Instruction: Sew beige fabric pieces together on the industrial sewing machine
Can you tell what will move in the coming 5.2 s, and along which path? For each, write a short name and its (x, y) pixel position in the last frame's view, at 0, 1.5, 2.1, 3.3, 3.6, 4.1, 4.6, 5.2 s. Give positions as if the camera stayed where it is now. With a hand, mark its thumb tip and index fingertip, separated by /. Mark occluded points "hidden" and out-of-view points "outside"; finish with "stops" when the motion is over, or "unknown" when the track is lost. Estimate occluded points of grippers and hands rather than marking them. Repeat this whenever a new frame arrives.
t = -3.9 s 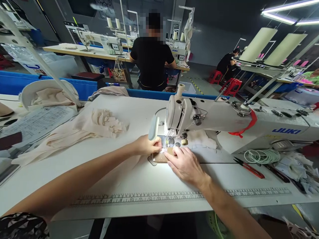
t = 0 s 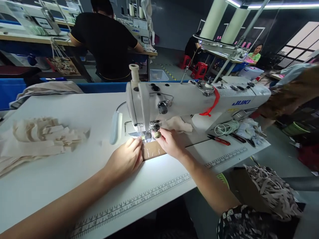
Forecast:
sheer beige fabric piece: (122, 159) (94, 193) (57, 221) (42, 192) stops
sheer beige fabric piece: hidden hidden hidden outside (61, 208) (105, 190) (107, 186) (108, 185)
left hand: (142, 152)/(145, 147) (111, 157)/(109, 159) (94, 164)/(94, 169) outside (86, 169)/(89, 173) (136, 152)/(136, 155) (139, 148)/(136, 150) (138, 148)/(136, 150)
right hand: (154, 134)/(157, 140) (141, 153)/(139, 155) (139, 165)/(143, 161) (155, 148)/(149, 149) (151, 163)/(135, 161) (151, 162)/(141, 157) (157, 153)/(146, 154) (155, 154)/(142, 149)

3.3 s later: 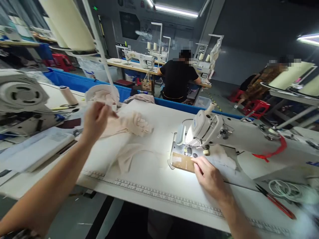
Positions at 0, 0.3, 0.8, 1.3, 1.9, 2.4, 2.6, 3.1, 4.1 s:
sheer beige fabric piece: (104, 136) (136, 166) (154, 172) (155, 171) (154, 171) (150, 163) (150, 162) (152, 159) (153, 155)
left hand: (113, 109)/(114, 112) (153, 151)/(151, 155) (182, 158)/(180, 160) (181, 157)/(178, 157) (181, 156)/(179, 157) (179, 167)/(184, 164) (180, 165)/(183, 161) (183, 160)/(182, 160) (183, 160)/(181, 160)
right hand: (197, 164)/(190, 162) (190, 174)/(179, 164) (188, 173)/(181, 165) (196, 169)/(186, 165) (192, 169)/(183, 159) (190, 169)/(183, 161) (194, 166)/(186, 159) (201, 162)/(193, 156) (200, 151)/(198, 158)

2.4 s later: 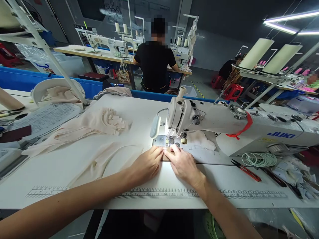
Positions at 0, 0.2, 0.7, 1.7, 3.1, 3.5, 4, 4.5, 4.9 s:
sheer beige fabric piece: (104, 156) (104, 156) (104, 156) (104, 156) (144, 236) hidden hidden hidden hidden
sheer beige fabric piece: (127, 163) (128, 162) (131, 158) (130, 154) outside hidden hidden hidden hidden
left hand: (159, 161)/(165, 155) (160, 158)/(164, 153) (164, 152)/(163, 152) (164, 152)/(163, 153) outside (109, 224)/(114, 222) (201, 154)/(209, 152) (195, 140)/(195, 137) (195, 142)/(196, 137)
right hand: (172, 159)/(165, 153) (176, 156)/(167, 150) (182, 150)/(174, 146) (179, 140)/(179, 147) (159, 218)/(157, 218) (168, 232)/(163, 226) (205, 138)/(203, 135) (205, 144)/(204, 140) (205, 145)/(204, 145)

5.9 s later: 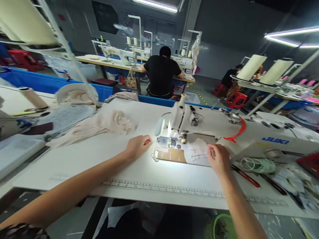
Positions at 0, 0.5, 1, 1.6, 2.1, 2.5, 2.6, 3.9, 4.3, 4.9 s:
sheer beige fabric piece: hidden (102, 132) (105, 135) (115, 146) (144, 152) (145, 153) (144, 153) (144, 156) (133, 156) (137, 149)
left hand: (151, 143)/(149, 146) (112, 130)/(115, 129) (124, 136)/(121, 138) (136, 142)/(133, 145) (162, 150)/(162, 151) (162, 149)/(160, 150) (162, 149)/(160, 150) (162, 152)/(166, 154) (162, 157)/(166, 156) (166, 152)/(167, 151)
right hand: (210, 149)/(207, 146) (207, 149)/(204, 146) (192, 153)/(189, 152) (167, 156)/(165, 150) (166, 157)/(168, 159) (168, 157)/(165, 153) (168, 157)/(166, 153) (168, 156)/(166, 155) (170, 155)/(166, 153) (179, 148)/(177, 148)

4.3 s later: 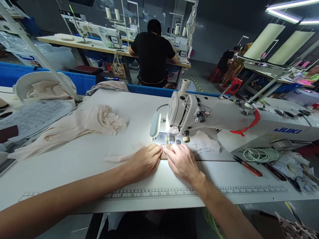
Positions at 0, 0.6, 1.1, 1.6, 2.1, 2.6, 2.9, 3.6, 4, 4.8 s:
sheer beige fabric piece: (127, 158) (131, 149) (131, 150) (133, 149) (134, 150) (136, 159) (137, 159) (111, 175) (115, 149) (115, 149)
sheer beige fabric piece: hidden hidden hidden hidden hidden hidden hidden hidden (87, 133) (80, 157)
left hand: (161, 157)/(165, 154) (164, 150)/(165, 148) (164, 150)/(166, 147) (164, 149)/(167, 146) (163, 144)/(165, 142) (150, 143)/(145, 148) (147, 145)/(146, 153) (127, 146)/(127, 151) (99, 132)/(108, 131) (107, 137)/(108, 142)
right hand: (169, 153)/(165, 150) (179, 145)/(177, 144) (180, 139)/(178, 142) (181, 138)/(182, 145) (183, 138)/(183, 146) (167, 150)/(165, 152) (156, 155)/(161, 155) (162, 149)/(161, 152) (165, 149)/(162, 152) (166, 149)/(166, 154)

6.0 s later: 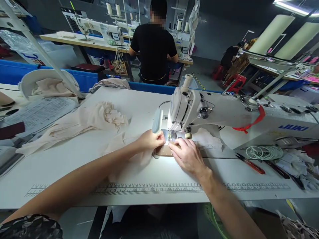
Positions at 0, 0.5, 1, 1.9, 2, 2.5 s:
sheer beige fabric piece: (142, 157) (143, 157) (140, 152) (138, 148) stops
left hand: (163, 142)/(161, 143) (163, 143)/(161, 144) (161, 144)/(164, 146) (167, 149)/(165, 148) stops
right hand: (173, 150)/(169, 146) (175, 149)/(170, 145) (172, 150)/(169, 147) (180, 144)/(174, 139) (180, 144)/(174, 139) (182, 136)/(180, 140)

